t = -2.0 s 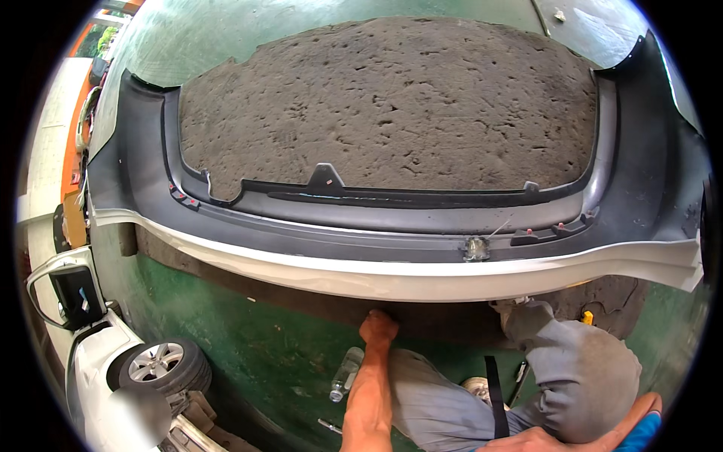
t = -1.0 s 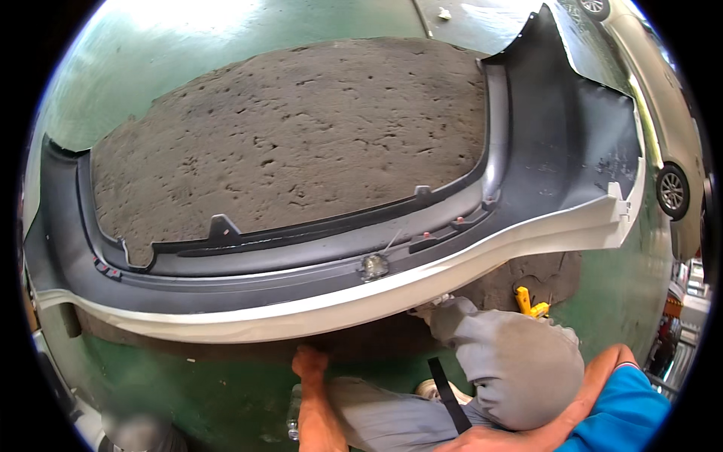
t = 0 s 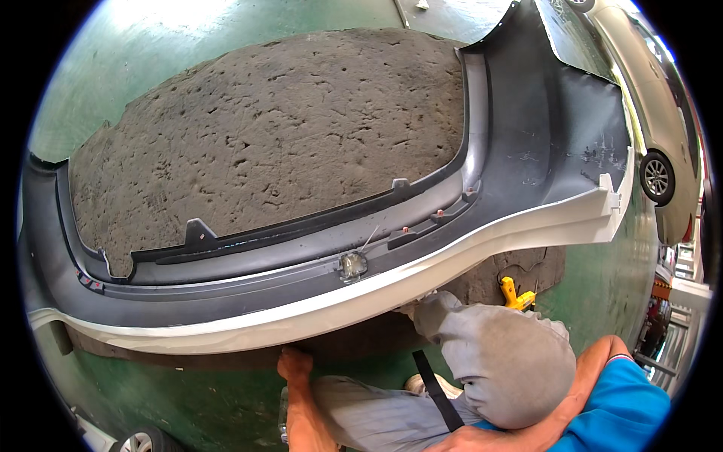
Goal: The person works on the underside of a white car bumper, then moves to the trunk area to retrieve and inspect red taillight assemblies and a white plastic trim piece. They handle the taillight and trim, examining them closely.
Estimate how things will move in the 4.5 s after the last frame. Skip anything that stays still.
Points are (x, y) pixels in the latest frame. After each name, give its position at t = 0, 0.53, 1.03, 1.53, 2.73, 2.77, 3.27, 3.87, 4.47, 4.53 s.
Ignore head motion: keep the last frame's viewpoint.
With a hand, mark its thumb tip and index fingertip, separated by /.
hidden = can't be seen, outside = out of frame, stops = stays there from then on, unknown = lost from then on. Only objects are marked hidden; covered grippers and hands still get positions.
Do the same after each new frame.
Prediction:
right hand: outside outside outside outside outside outside (576, 444)/outside (573, 425)/outside (593, 427)/outside (589, 433)/outside

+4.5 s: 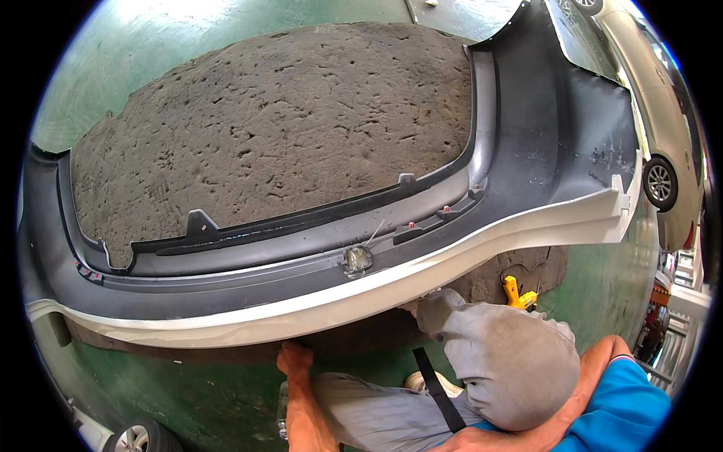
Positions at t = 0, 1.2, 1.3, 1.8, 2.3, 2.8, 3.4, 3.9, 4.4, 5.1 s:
right hand: (605, 431)/outside (593, 428)/outside (584, 434)/outside (586, 434)/outside (585, 438)/outside (589, 437)/outside (589, 439)/outside outside outside (595, 446)/outside

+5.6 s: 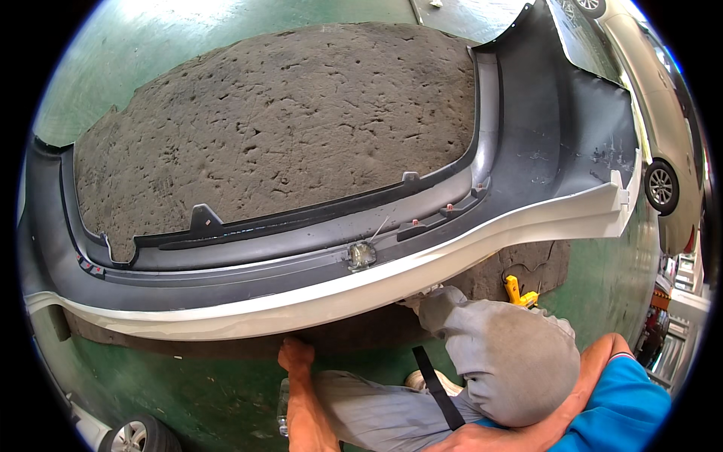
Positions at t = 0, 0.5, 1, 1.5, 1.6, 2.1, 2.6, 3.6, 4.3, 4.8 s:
right hand: (595, 448)/outside outside outside outside outside outside outside outside outside outside

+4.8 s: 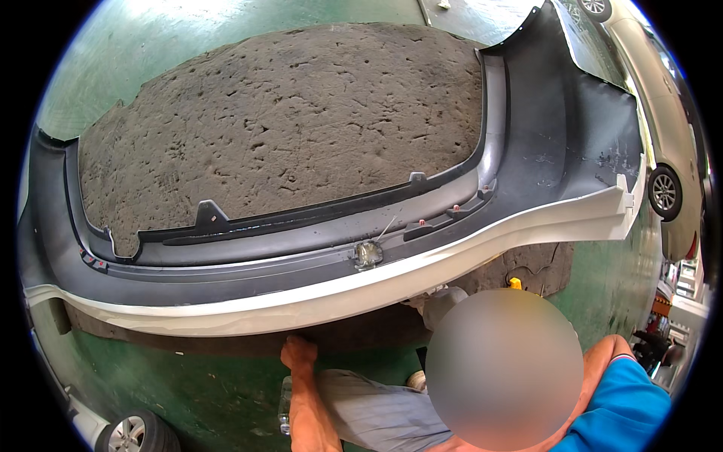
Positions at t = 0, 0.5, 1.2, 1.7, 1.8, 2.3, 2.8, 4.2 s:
left hand: (305, 343)/(299, 344) (304, 343)/(299, 343) (304, 344)/(299, 343) (305, 343)/(299, 343) (305, 342)/(299, 342) (304, 343)/(300, 345) (310, 343)/(299, 338) outside
right hand: outside outside outside outside (598, 433)/outside (571, 434)/outside outside (604, 374)/(606, 367)

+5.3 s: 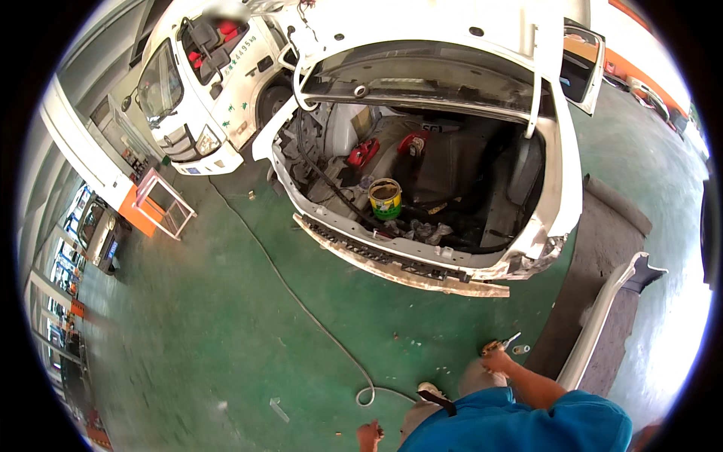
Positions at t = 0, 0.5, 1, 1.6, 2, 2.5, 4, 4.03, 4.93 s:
yellow and green paint can: (385, 199) (385, 199) (385, 199) (385, 199) (385, 199) (391, 205) (332, 193) stops
green-handled socket driver: (498, 234) (498, 234) (498, 234) (498, 234) (502, 230) (455, 208) (380, 212) stops
left hand: (376, 419)/(381, 423) (212, 218)/(220, 215) (237, 124)/(246, 127) (288, 355)/(286, 362) (332, 257)/(331, 259) (379, 205)/(373, 202) (318, 196)/(315, 193) stops
right hand: (486, 369)/(487, 367) (432, 313)/(435, 316) (402, 277)/(404, 281) (510, 245)/(511, 247) (511, 246)/(514, 240) (463, 221)/(465, 220) (379, 178)/(384, 185) (382, 176)/(386, 182) (366, 173)/(368, 175)

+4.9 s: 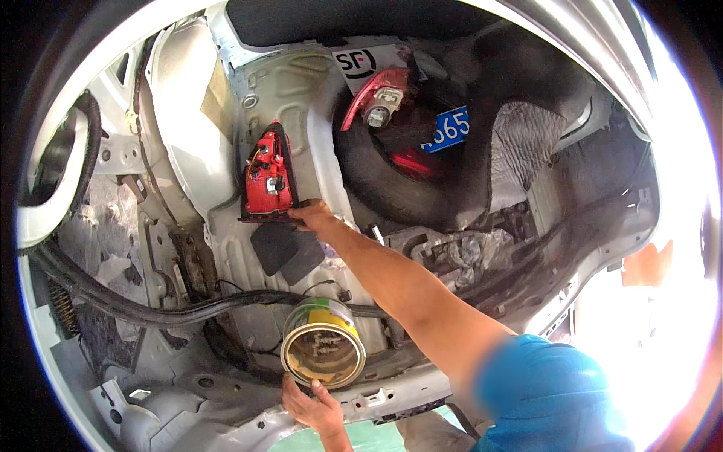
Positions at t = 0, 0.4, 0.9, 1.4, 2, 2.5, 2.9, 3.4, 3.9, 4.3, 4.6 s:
red taillight with clear stripe: (413, 164) (413, 164) (401, 161) (406, 159) (412, 162) (423, 161) (424, 191) (434, 240) (416, 242) (431, 251) (430, 248)
left hand: (315, 382)/(287, 376) (314, 382)/(286, 376) (318, 386)/(287, 381) (317, 382)/(288, 378) (317, 381)/(288, 379) (320, 378)/(291, 377) (336, 386)/(310, 371) (392, 300)/(383, 280) (376, 316)/(357, 293) (385, 330)/(364, 303) (378, 331)/(366, 316)
right hand: (287, 211)/(291, 209) (343, 196)/(350, 187) (410, 172)/(417, 156) (420, 168)/(421, 162) (431, 154)/(429, 149) (454, 151)/(448, 138) (468, 196)/(456, 178) (475, 260)/(473, 237) (458, 255)/(447, 244) (453, 256)/(445, 233) (457, 260)/(448, 230)

